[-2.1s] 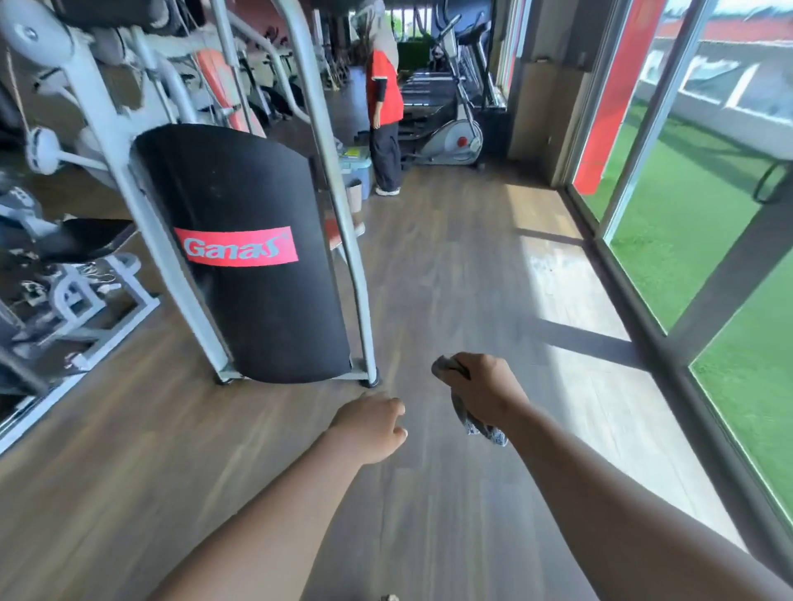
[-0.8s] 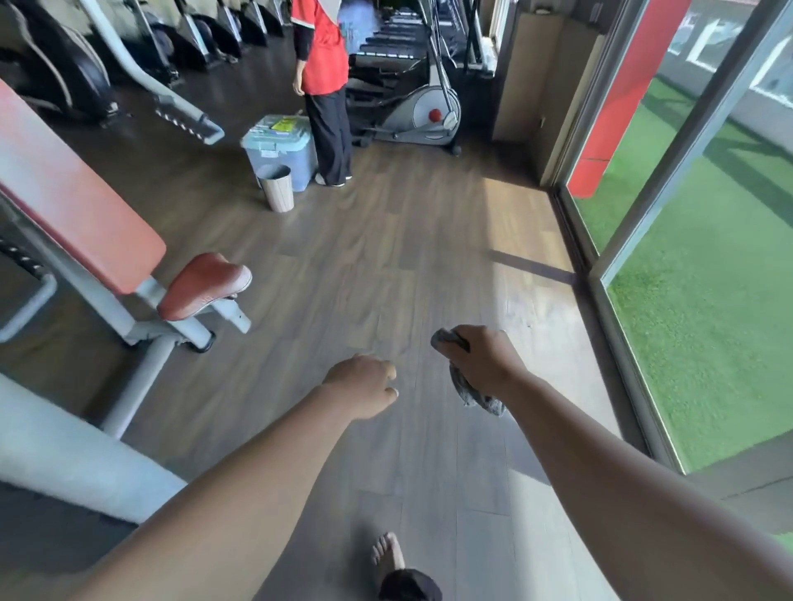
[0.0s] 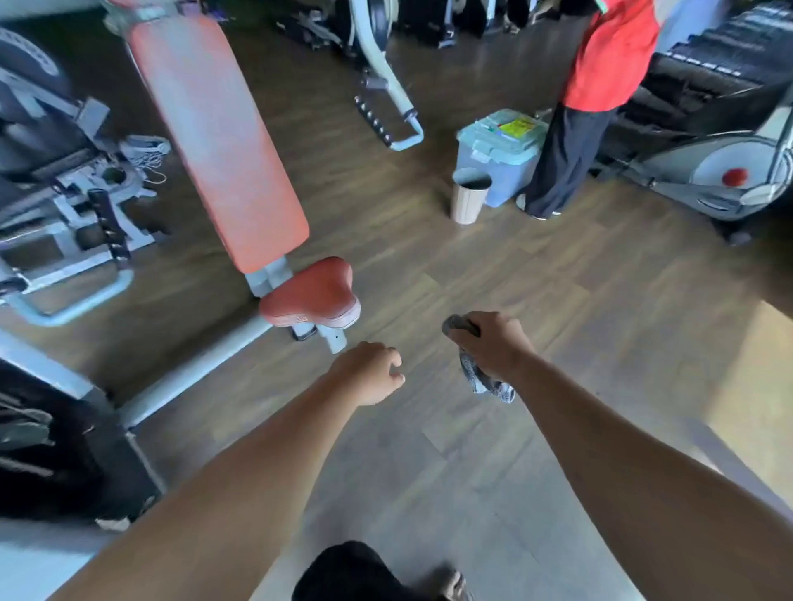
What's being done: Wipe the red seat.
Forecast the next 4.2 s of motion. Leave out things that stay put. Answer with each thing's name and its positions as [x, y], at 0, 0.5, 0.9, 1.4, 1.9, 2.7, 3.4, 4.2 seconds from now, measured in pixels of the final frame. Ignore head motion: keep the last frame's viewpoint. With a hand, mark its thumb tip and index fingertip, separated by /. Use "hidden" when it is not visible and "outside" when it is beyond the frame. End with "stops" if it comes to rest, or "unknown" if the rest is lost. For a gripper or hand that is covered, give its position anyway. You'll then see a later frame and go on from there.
gray cleaning cloth: [471, 367] [372, 265] [322, 265] [315, 293] [307, 278] [316, 267] [277, 309] [276, 313]
left hand: [403, 373]/[398, 360] [326, 292]/[322, 292] [311, 303]/[303, 296] [319, 314]/[302, 308] stops
right hand: [453, 330]/[470, 346] [346, 243]/[364, 252] [320, 268]/[329, 268] [319, 296]/[314, 292] [312, 283]/[308, 278] [315, 267]/[315, 264] [286, 310]/[273, 312] [286, 313]/[272, 316]

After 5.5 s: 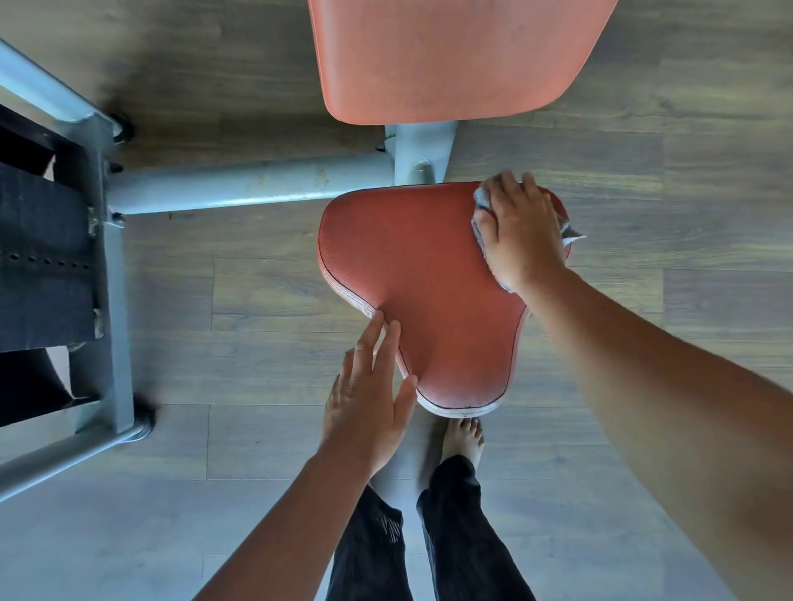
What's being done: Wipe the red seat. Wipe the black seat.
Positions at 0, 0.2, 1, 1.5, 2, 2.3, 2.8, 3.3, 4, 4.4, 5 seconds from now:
gray cleaning cloth: [483, 217] [447, 311] [400, 293] [468, 290] [505, 321] outside hidden hidden hidden hidden hidden
left hand: [411, 376]/[391, 320] [411, 377]/[390, 323] [411, 377]/[385, 321] [410, 375]/[386, 321] [404, 344]/[396, 301] [603, 385]/[578, 301] unknown
right hand: [477, 220]/[488, 193] [445, 338]/[448, 296] [405, 331]/[401, 292] [458, 307]/[484, 266] [504, 274]/[497, 245] outside unknown

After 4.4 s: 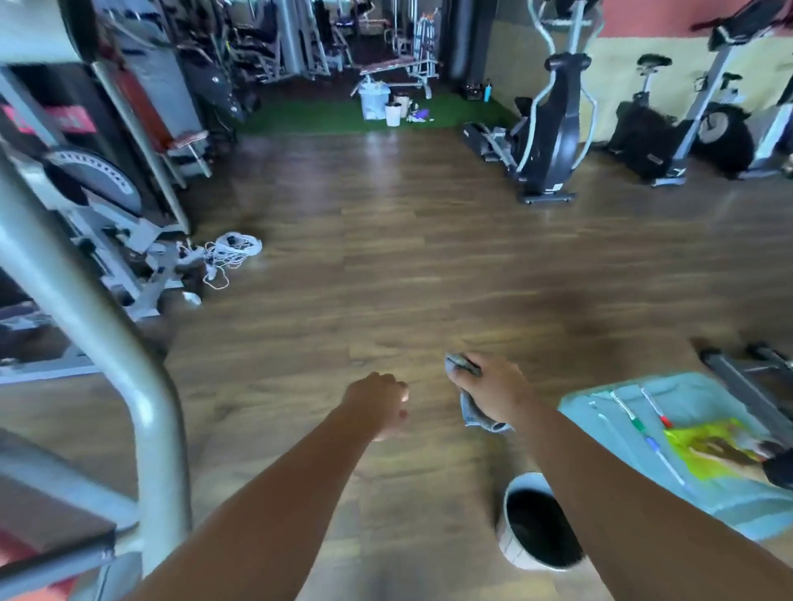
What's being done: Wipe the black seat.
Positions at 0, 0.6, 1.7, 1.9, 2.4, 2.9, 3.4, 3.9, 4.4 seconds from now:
gray cleaning cloth: [470, 401] [379, 260] [161, 195] [121, 202] [41, 233] outside outside outside outside
left hand: [403, 404]/[403, 390] [339, 275]/[337, 270] [136, 222]/[136, 228] [99, 233]/[94, 238] [22, 265]/[17, 272] [4, 303]/outside [6, 304]/outside [9, 303]/outside [21, 303]/outside
right hand: [448, 365]/[457, 377] [363, 242]/[370, 247] [143, 190]/[149, 195] [102, 198]/[112, 201] [26, 234]/[26, 238] [3, 286]/outside outside outside [5, 302]/outside

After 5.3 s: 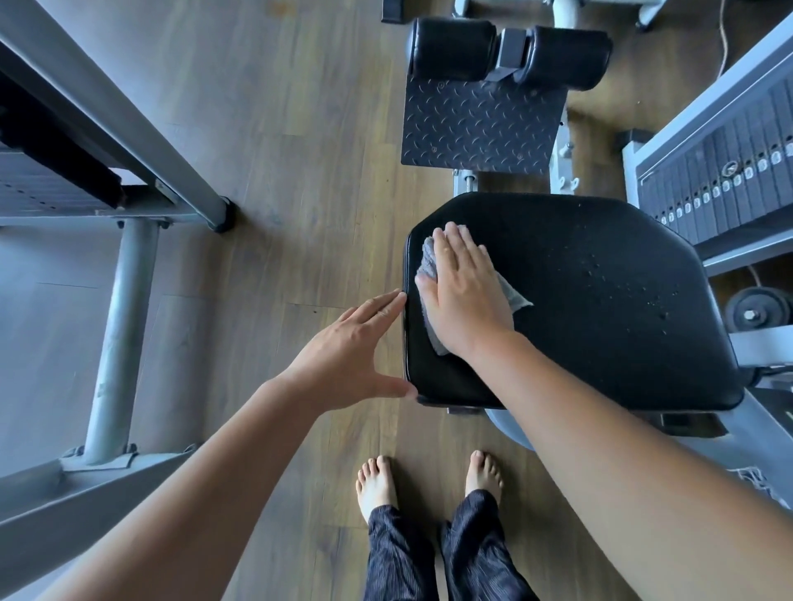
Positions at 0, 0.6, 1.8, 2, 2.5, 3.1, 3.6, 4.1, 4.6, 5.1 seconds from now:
gray cleaning cloth: [431, 279] [453, 290] [483, 241] [478, 252] [519, 256] [557, 321] [610, 306] [650, 308] [524, 348] [558, 344]
left hand: [418, 390]/[402, 285] [427, 342]/[414, 282] [453, 330]/[438, 286] [455, 330]/[437, 286] [454, 330]/[438, 287] stops
right hand: [424, 273]/[444, 234] [449, 298]/[461, 260] [484, 235]/[490, 201] [480, 248]/[491, 216] [523, 273]/[531, 240] [565, 309]/[564, 273] [623, 300]/[620, 263] [660, 296]/[661, 264] [528, 366]/[529, 332] [580, 356]/[585, 318]

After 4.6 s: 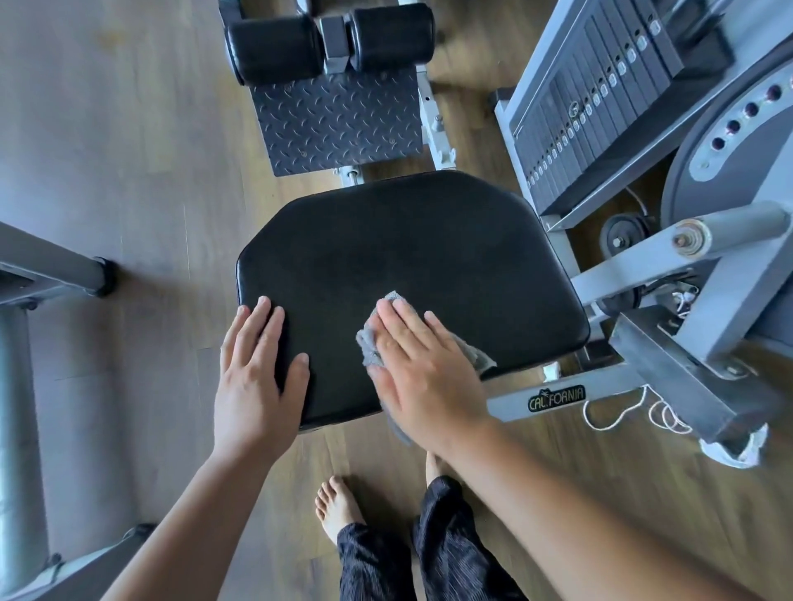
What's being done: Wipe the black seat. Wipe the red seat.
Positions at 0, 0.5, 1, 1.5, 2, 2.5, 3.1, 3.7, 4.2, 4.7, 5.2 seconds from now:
gray cleaning cloth: [374, 347] [409, 333] [506, 311] [455, 293] [365, 244] [302, 237] [258, 270] [266, 362] [261, 365] [273, 327] [596, 408]
left hand: [296, 355]/[273, 313] [294, 354]/[272, 313] [294, 356]/[273, 313] [295, 356]/[273, 313] [297, 352]/[274, 310] [296, 352]/[274, 310] [284, 366]/[243, 322] [247, 398]/[236, 358] [251, 408]/[240, 369] [223, 425]/[223, 374] [432, 451]/[458, 357]
right hand: [379, 366]/[380, 328] [427, 340]/[432, 299] [507, 309]/[507, 268] [450, 267]/[454, 230] [364, 243]/[369, 206] [295, 230]/[300, 195] [258, 284]/[252, 245] [262, 367]/[264, 319] [255, 372]/[265, 315] [253, 281]/[246, 249] [622, 353]/[597, 322]

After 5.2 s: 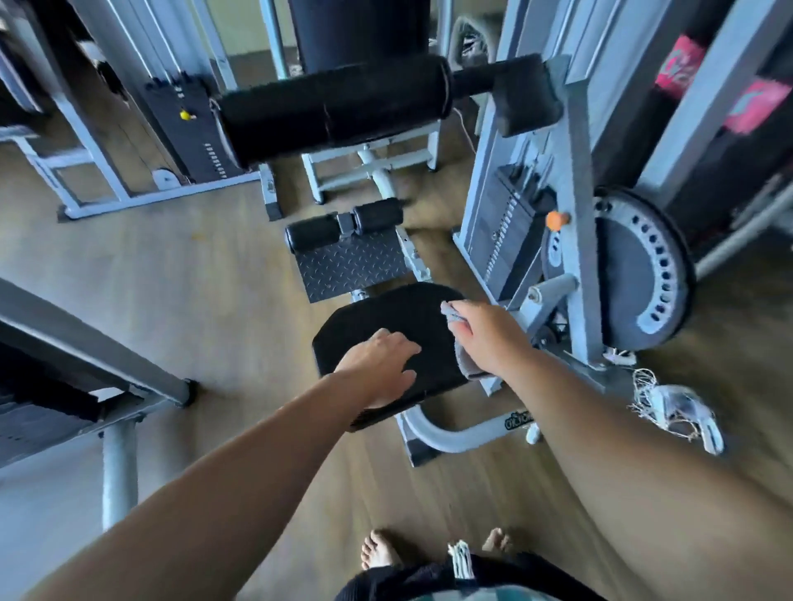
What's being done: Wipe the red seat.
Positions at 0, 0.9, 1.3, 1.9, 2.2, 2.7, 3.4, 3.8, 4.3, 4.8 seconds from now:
gray cleaning cloth: [460, 342] outside outside outside outside outside outside outside outside outside
left hand: [413, 367]/[420, 341] outside outside outside outside outside outside outside outside outside
right hand: [457, 321]/[456, 317] outside outside outside outside outside outside outside outside outside

